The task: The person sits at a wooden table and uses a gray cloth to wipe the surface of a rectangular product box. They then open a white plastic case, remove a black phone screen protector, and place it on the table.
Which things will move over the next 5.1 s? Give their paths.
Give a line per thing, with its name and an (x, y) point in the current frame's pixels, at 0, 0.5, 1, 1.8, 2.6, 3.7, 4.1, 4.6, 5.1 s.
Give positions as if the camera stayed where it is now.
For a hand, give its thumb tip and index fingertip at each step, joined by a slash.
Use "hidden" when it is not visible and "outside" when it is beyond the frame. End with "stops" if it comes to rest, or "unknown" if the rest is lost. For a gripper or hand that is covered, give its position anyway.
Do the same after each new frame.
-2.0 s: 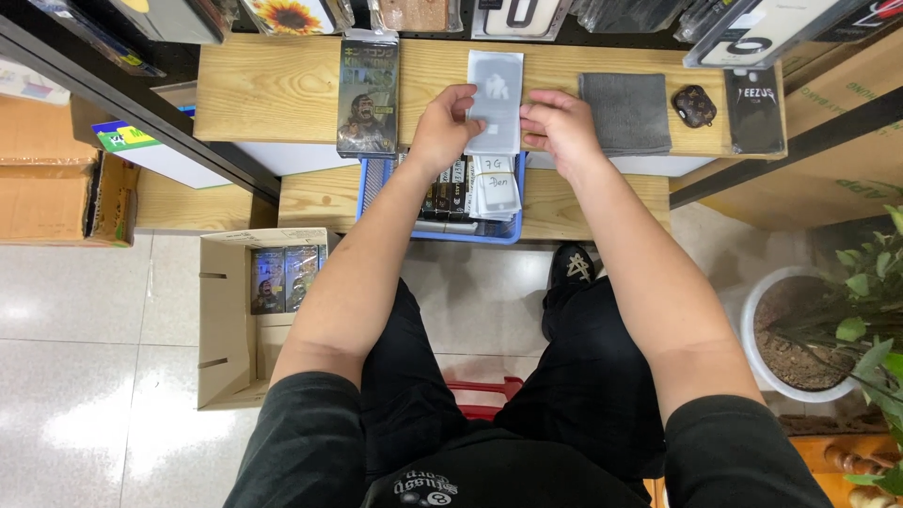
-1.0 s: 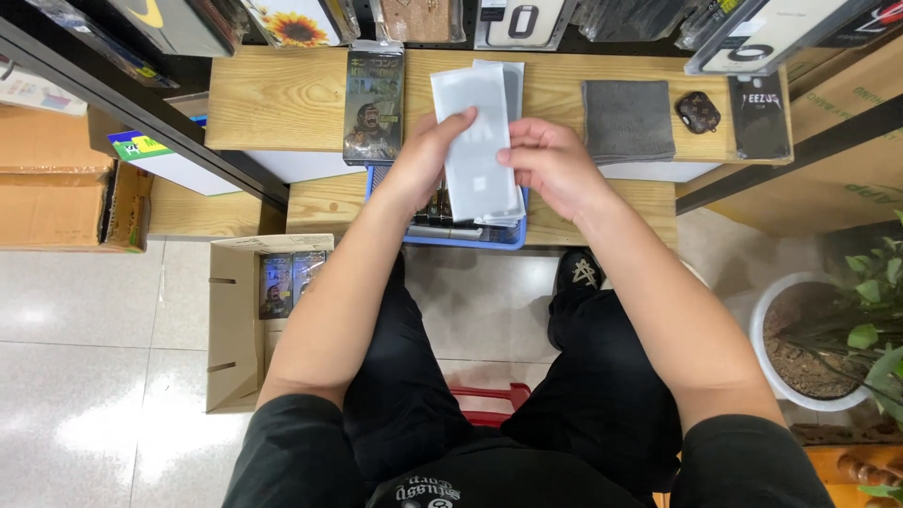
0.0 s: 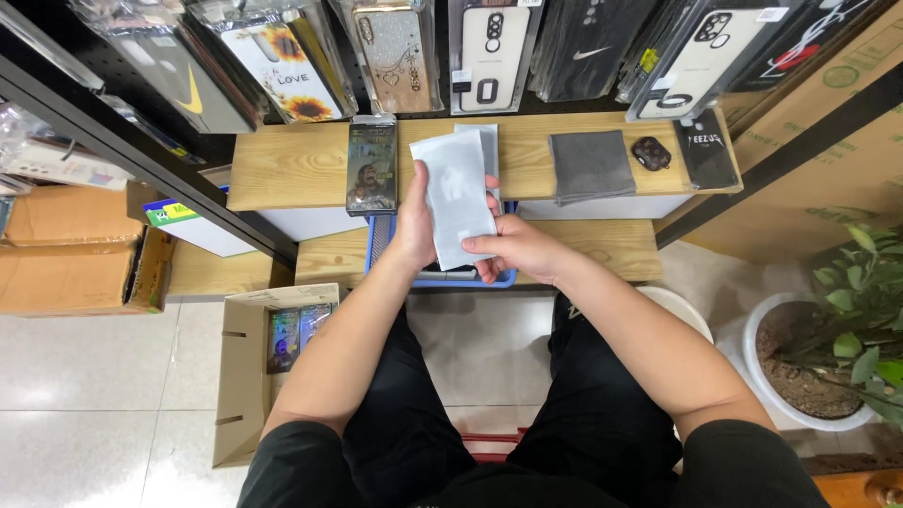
white translucent sleeve: (456, 199) (464, 205) (458, 221) (512, 301) (457, 275) (404, 226) (404, 228) (446, 269) (417, 239)
black phone screen protector: hidden (457, 143) (454, 150) (557, 187) (487, 259) (435, 223) (436, 223) (477, 256) (444, 228)
left hand: (415, 160)/(493, 177) (429, 168)/(502, 193) (438, 181)/(497, 203) (506, 259)/(555, 288) (454, 204)/(523, 235) (394, 184)/(454, 188) (397, 184)/(455, 187) (447, 206)/(504, 221) (406, 188)/(465, 191)
right hand: (460, 246)/(472, 263) (460, 239)/(463, 242) (513, 192)/(497, 185) (614, 124)/(562, 129) (520, 174)/(482, 175) (455, 319)/(419, 276) (457, 309)/(424, 268) (508, 223)/(484, 177) (457, 329)/(422, 278)

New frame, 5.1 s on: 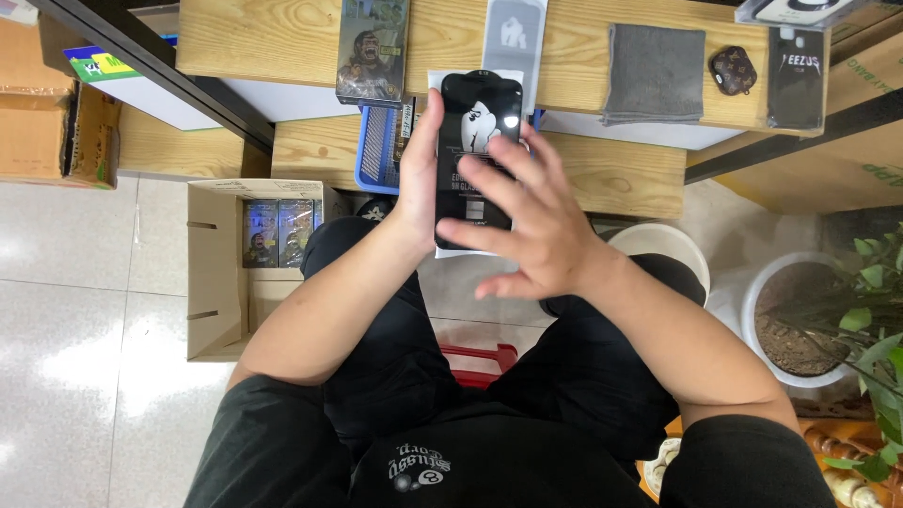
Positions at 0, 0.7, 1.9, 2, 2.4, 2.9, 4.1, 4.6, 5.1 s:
white translucent sleeve: (439, 169) (474, 112) (442, 179) (449, 178) (454, 272) (456, 271) (435, 142) (450, 208) (447, 209)
black phone screen protector: (477, 158) (498, 192) (479, 167) (483, 177) (509, 205) (508, 201) (478, 154) (423, 118) (433, 121)
left hand: (431, 91)/(514, 107) (475, 118)/(537, 143) (432, 100)/(514, 113) (441, 106)/(525, 110) (489, 132)/(547, 131) (494, 139)/(547, 164) (424, 95)/(504, 95) (354, 71)/(456, 62) (361, 72)/(405, 39)
right hand: (480, 296)/(440, 224) (517, 229)/(480, 152) (477, 276)/(434, 209) (487, 260)/(448, 191) (528, 211)/(495, 131) (543, 187)/(528, 101) (531, 202)/(519, 111) (527, 245)/(482, 173) (503, 283)/(458, 213)

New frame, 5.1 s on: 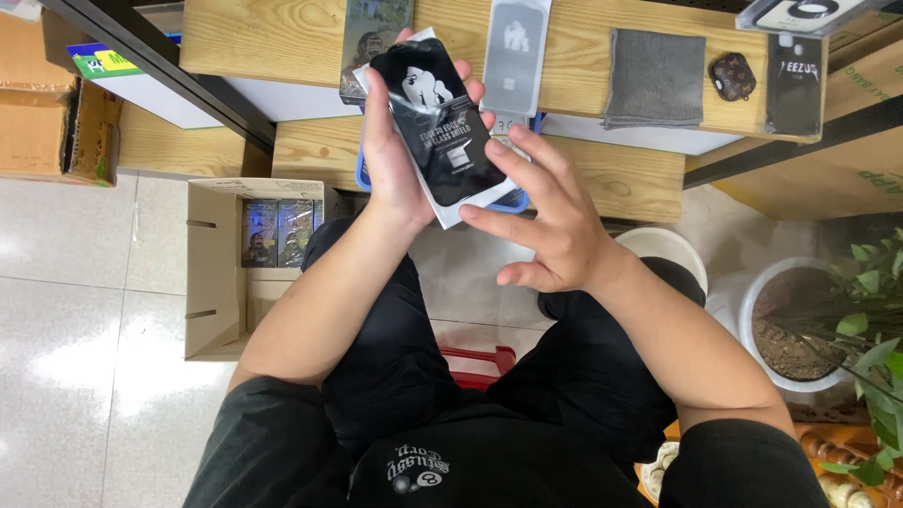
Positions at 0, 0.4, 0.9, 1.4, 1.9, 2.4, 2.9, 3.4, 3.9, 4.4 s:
white translucent sleeve: (451, 209) (439, 190) (456, 206) (456, 209) (449, 183) (483, 206) (490, 234) (510, 158) (502, 145) (499, 157)
black phone screen protector: (439, 121) (449, 128) (435, 127) (438, 129) (467, 141) (513, 182) (519, 193) (526, 175) (542, 176) (584, 158)
left hand: (369, 71)/(412, 40) (387, 76)/(419, 37) (364, 71)/(422, 52) (367, 71)/(425, 54) (420, 83)/(448, 56) (505, 137)/(524, 94) (550, 190)/(556, 116) (553, 188)/(523, 91) (517, 149)/(515, 84) (496, 127)/(528, 114)
right hand: (507, 282)/(463, 212) (507, 288)/(461, 218) (533, 256)/(489, 186) (530, 267)/(487, 194) (514, 286)/(466, 224) (530, 243)/(488, 181) (568, 214)/(528, 145) (544, 160)/(548, 90) (587, 125)/(546, 94) (654, 99)/(561, 109)

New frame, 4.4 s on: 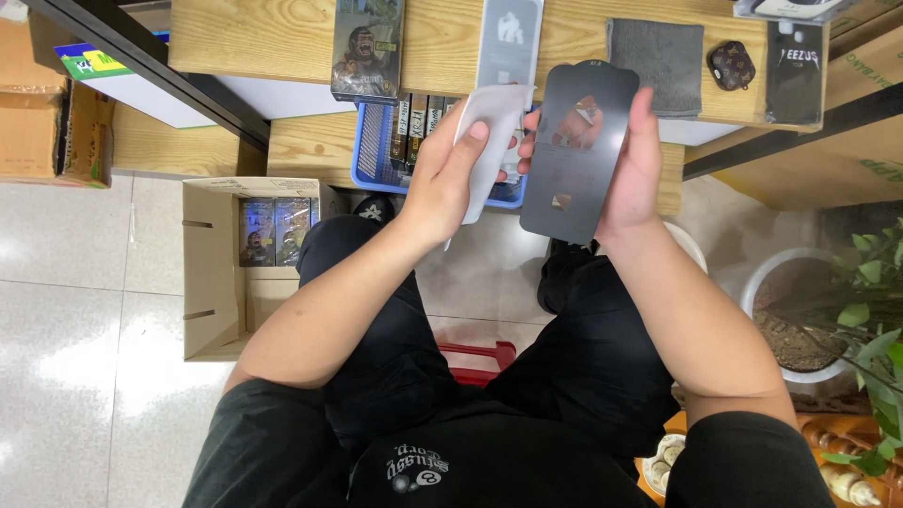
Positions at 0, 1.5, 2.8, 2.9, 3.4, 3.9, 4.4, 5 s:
black phone screen protector: (577, 152) (591, 150) (594, 150) (594, 150) (592, 149) (556, 170) (541, 181) (545, 176)
left hand: (486, 122)/(519, 108) (483, 115)/(485, 146) (487, 118)/(492, 143) (487, 118)/(492, 143) (488, 119)/(496, 140) (477, 111)/(485, 134) (488, 111)/(499, 132) (496, 111)/(507, 133)
right hand: (647, 90)/(553, 102) (666, 92)/(550, 119) (669, 96)/(572, 70) (670, 95)/(574, 71) (665, 95)/(572, 73) (616, 112)/(528, 104) (598, 122)/(509, 122) (599, 112)/(510, 126)

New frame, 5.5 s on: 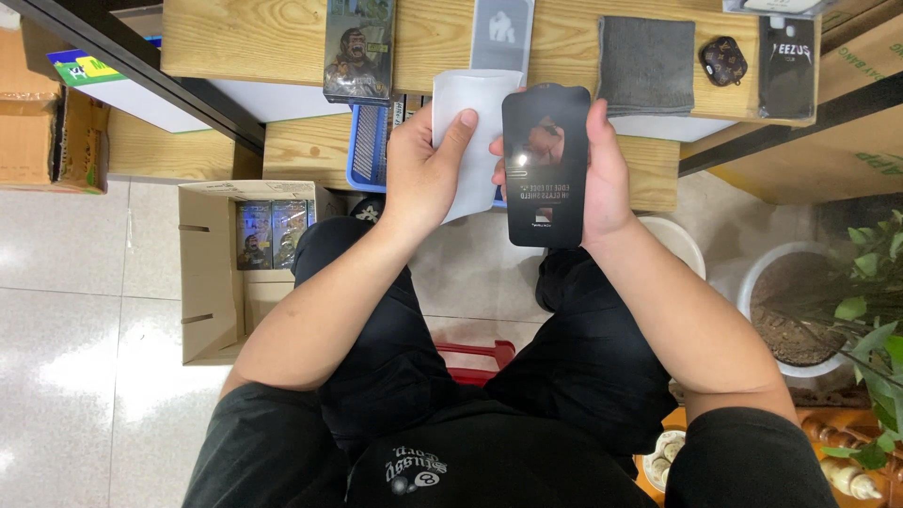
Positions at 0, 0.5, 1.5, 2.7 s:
white translucent sleeve: (471, 145) (483, 139) (493, 150) (493, 188)
black phone screen protector: (546, 167) (568, 153) (622, 119) (518, 128)
left hand: (469, 111)/(479, 127) (488, 129)/(479, 144) (500, 152)/(485, 156) (522, 160)/(518, 167)
right hand: (601, 101)/(514, 102) (605, 152)/(572, 80) (722, 96)/(703, 47) (524, 150)/(528, 102)

